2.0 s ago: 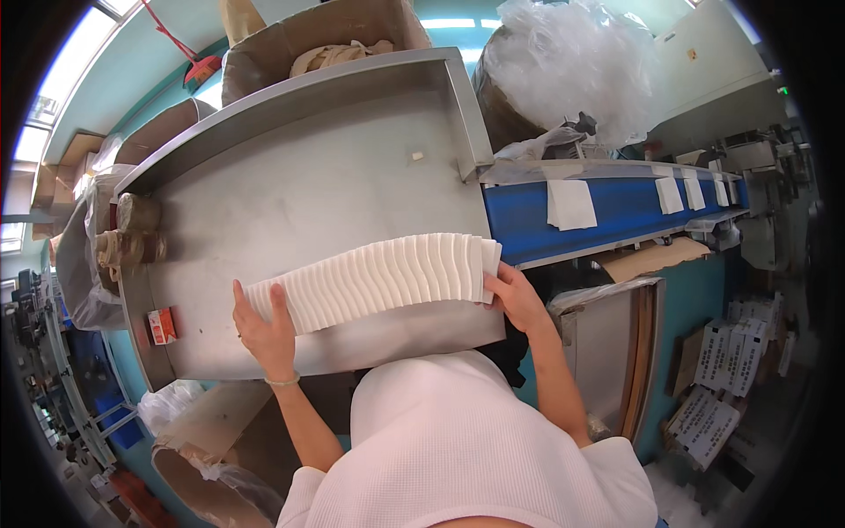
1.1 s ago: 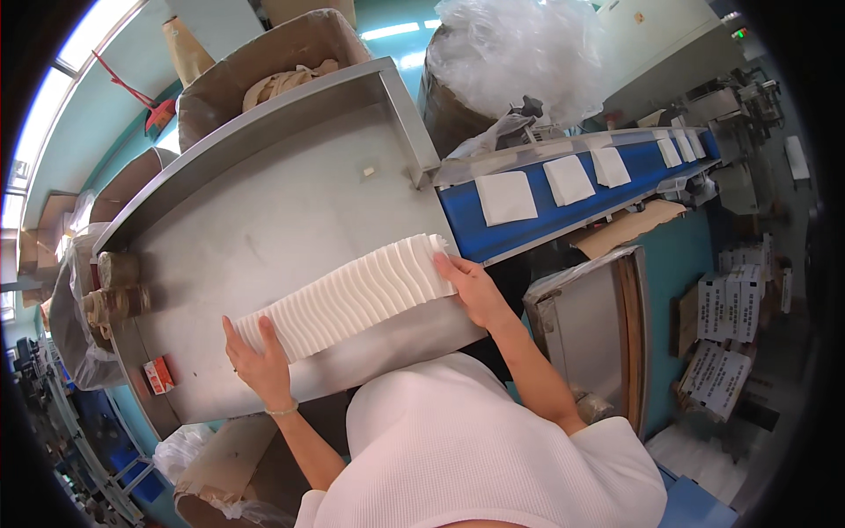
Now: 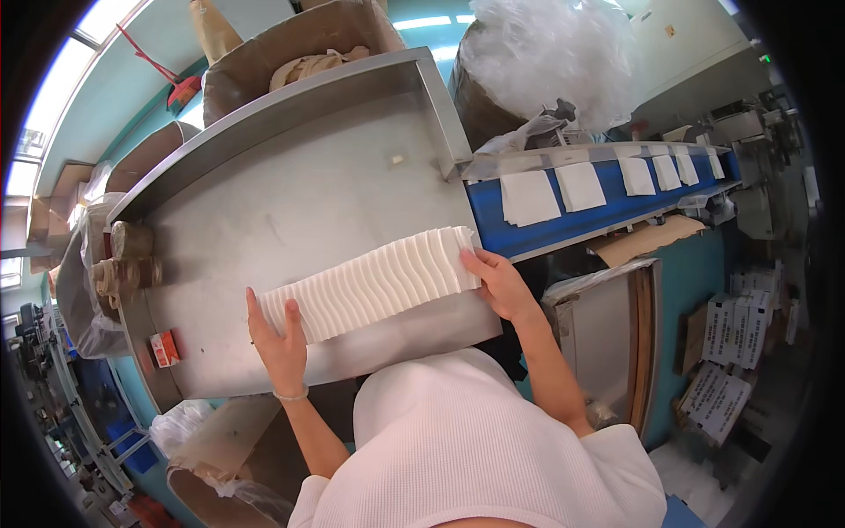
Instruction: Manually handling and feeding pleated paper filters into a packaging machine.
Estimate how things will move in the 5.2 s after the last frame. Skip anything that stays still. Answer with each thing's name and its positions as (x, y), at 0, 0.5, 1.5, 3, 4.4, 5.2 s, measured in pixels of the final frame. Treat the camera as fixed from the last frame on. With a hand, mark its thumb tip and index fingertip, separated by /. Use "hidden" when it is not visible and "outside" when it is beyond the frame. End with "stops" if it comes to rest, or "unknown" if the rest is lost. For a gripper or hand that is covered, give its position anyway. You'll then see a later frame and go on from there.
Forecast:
stack of folded white paper filters: (370, 285) (373, 284) (380, 286) (386, 284) (385, 280) (392, 280)
folded white paper filter packet: hidden hidden (494, 232) (647, 172) (647, 172) hidden
left hand: (288, 303)/(248, 291) (290, 303)/(250, 291) (300, 298)/(259, 285) (317, 293)/(272, 281) (353, 299)/(284, 281) (364, 297)/(291, 278)
right hand: (463, 253)/(453, 252) (473, 266)/(461, 266) (503, 241)/(491, 239) (473, 252)/(467, 249) (458, 257)/(456, 250) (469, 273)/(461, 266)

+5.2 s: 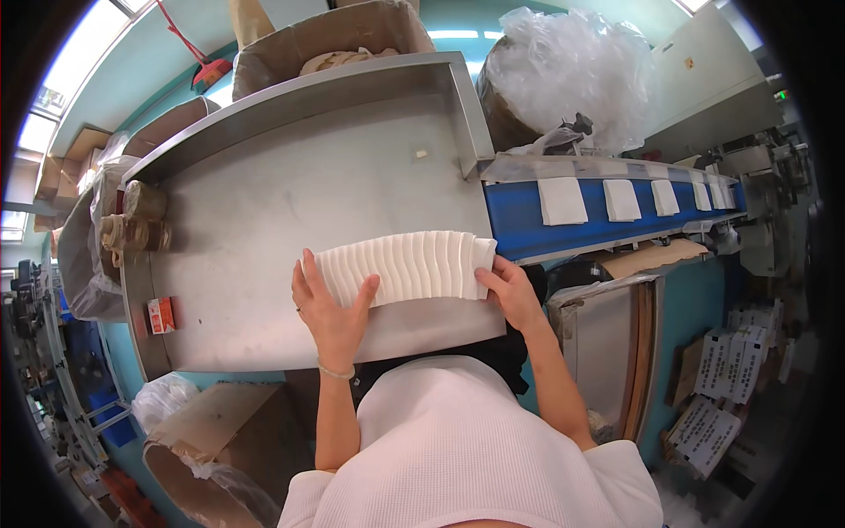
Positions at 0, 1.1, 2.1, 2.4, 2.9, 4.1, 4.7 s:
folded white paper filter packet: hidden (504, 224) (643, 193) (643, 193) (643, 193) hidden hidden
left hand: (375, 280)/(305, 252) (383, 282)/(312, 249) (387, 281)/(315, 245) (409, 282)/(340, 237) (418, 282)/(351, 237) (433, 273)/(377, 226) (450, 279)/(394, 225)
right hand: (479, 269)/(471, 263) (509, 236)/(496, 236) (473, 267)/(463, 260) (461, 256)/(452, 256) (471, 251)/(466, 249) (473, 254)/(457, 257) (458, 248)/(454, 246)

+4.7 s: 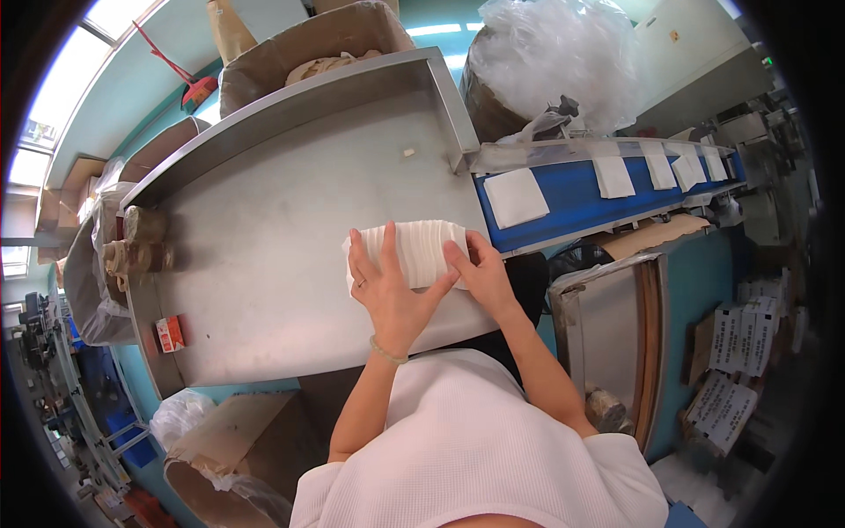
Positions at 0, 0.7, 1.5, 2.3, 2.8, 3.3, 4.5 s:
stack of folded white paper filters: (408, 253) (404, 256) (398, 255) (386, 261) (387, 261) (412, 259) (403, 251)
folded white paper filter packet: hidden hidden (461, 249) (451, 250) (491, 202) (563, 194) (563, 194)
left hand: (449, 275)/(389, 226) (431, 278)/(382, 226) (425, 279)/(391, 226) (403, 288)/(377, 232) (413, 283)/(373, 234) (448, 281)/(391, 235) (437, 271)/(375, 225)
right hand: (455, 244)/(452, 242) (448, 274)/(442, 262) (472, 261)/(473, 246) (458, 264)/(460, 255) (504, 227)/(490, 229) (453, 249)/(437, 253) (444, 257)/(440, 252)

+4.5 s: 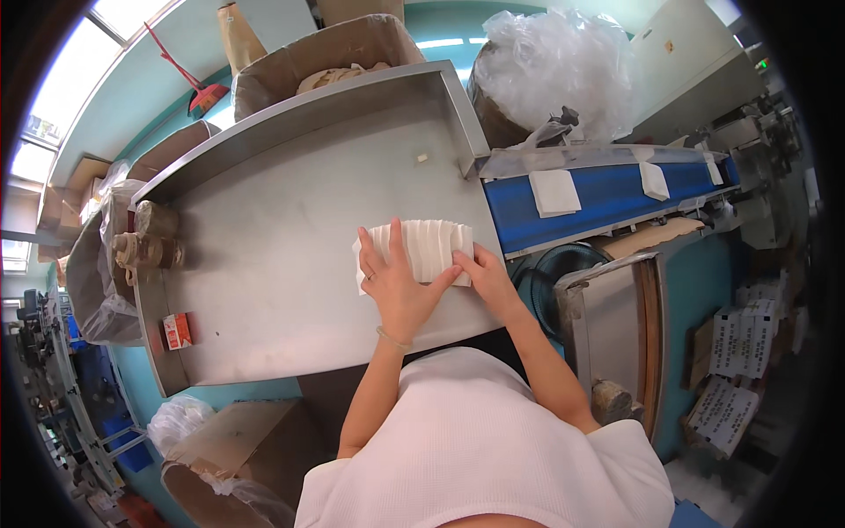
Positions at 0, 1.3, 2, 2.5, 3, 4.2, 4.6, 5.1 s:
stack of folded white paper filters: (417, 249) (435, 246) (443, 247) (458, 245) (455, 247) (465, 245) (457, 247) (454, 248)
folded white paper filter packet: hidden hidden hidden hidden hidden hidden (519, 207) (583, 197)
left hand: (450, 268)/(393, 223) (458, 258)/(388, 232) (464, 264)/(401, 223) (473, 258)/(410, 228) (475, 264)/(411, 229) (487, 265)/(434, 230) (476, 264)/(435, 232) (471, 262)/(435, 231)
right hand: (455, 255)/(451, 252) (475, 235)/(462, 240) (479, 253)/(469, 257) (501, 227)/(492, 235) (484, 254)/(473, 261) (485, 243)/(481, 242) (516, 230)/(509, 226) (611, 206)/(624, 220)

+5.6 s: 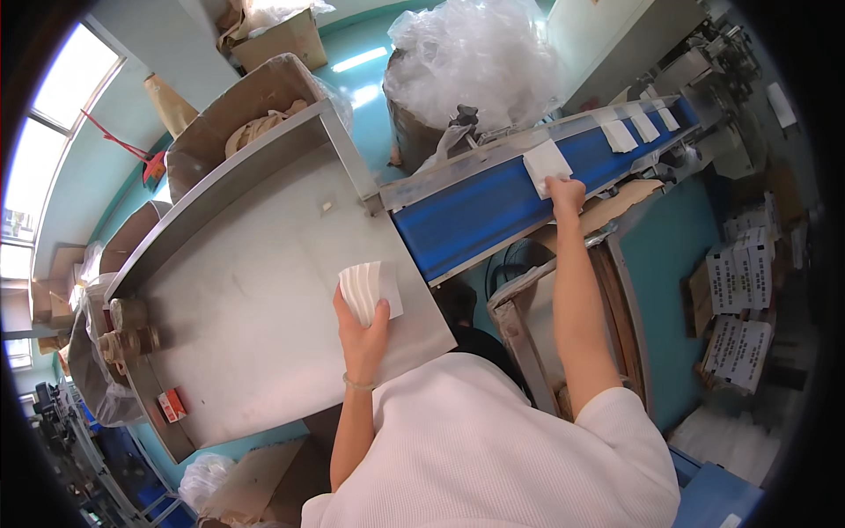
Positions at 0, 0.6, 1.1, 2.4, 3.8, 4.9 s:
stack of folded white paper filters: (368, 290) (368, 288) (378, 286) (378, 298) (391, 281) hidden
long row of folded white paper filters: hidden hidden hidden (576, 453) hidden (608, 441)
folded white paper filter packet: (547, 168) (441, 238) hidden hidden hidden hidden
left hand: (383, 302)/(346, 280) (383, 301)/(343, 278) (393, 297)/(355, 275) (394, 312)/(357, 281) (393, 296)/(376, 271) (562, 424)/(602, 379)
right hand: (548, 179)/(554, 186) (457, 237)/(464, 211) (404, 283)/(407, 269) (393, 295)/(393, 295) (391, 279)/(394, 273) (626, 436)/(624, 441)

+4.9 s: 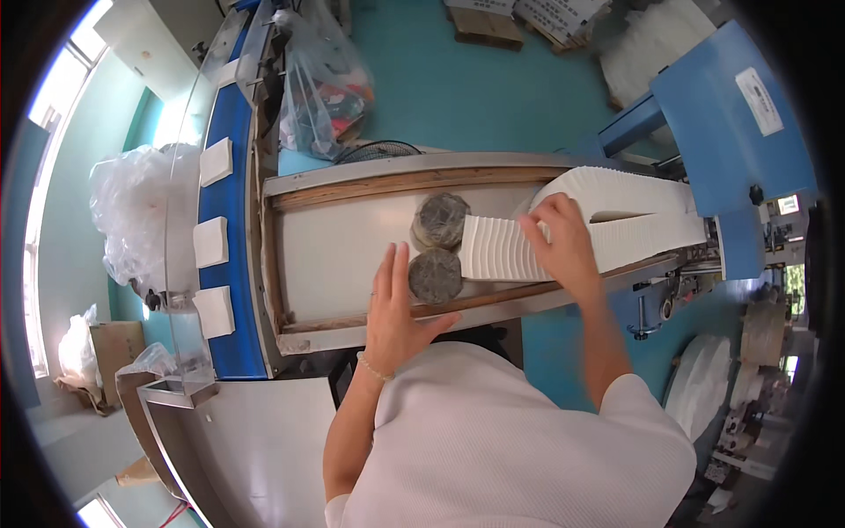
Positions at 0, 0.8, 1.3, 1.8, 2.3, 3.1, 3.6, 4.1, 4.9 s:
long row of folded white paper filters: (522, 248) (539, 258) (559, 257) (553, 255) (488, 260) (308, 481) (271, 471) stops
tape-wrapped cylindrical weight: (434, 276) (434, 276) (434, 276) (434, 276) (434, 276) (434, 276) (434, 276) (526, 258) (596, 249)
left hand: (451, 310)/(409, 250) (532, 208)/(521, 173) (425, 239)/(427, 254) (430, 262)/(408, 249) (393, 285)/(370, 257) (386, 508)/(386, 512) (341, 489)/(347, 475) (322, 443)/(331, 437) (317, 473)/(327, 458)
right hand: (527, 223)/(536, 224) (577, 229)/(585, 213) (647, 249)/(656, 247) (642, 243)/(647, 244) (564, 264)/(579, 242) (246, 448)/(219, 435) (272, 332)/(262, 309) (509, 268)/(535, 233) (379, 390)/(387, 368)

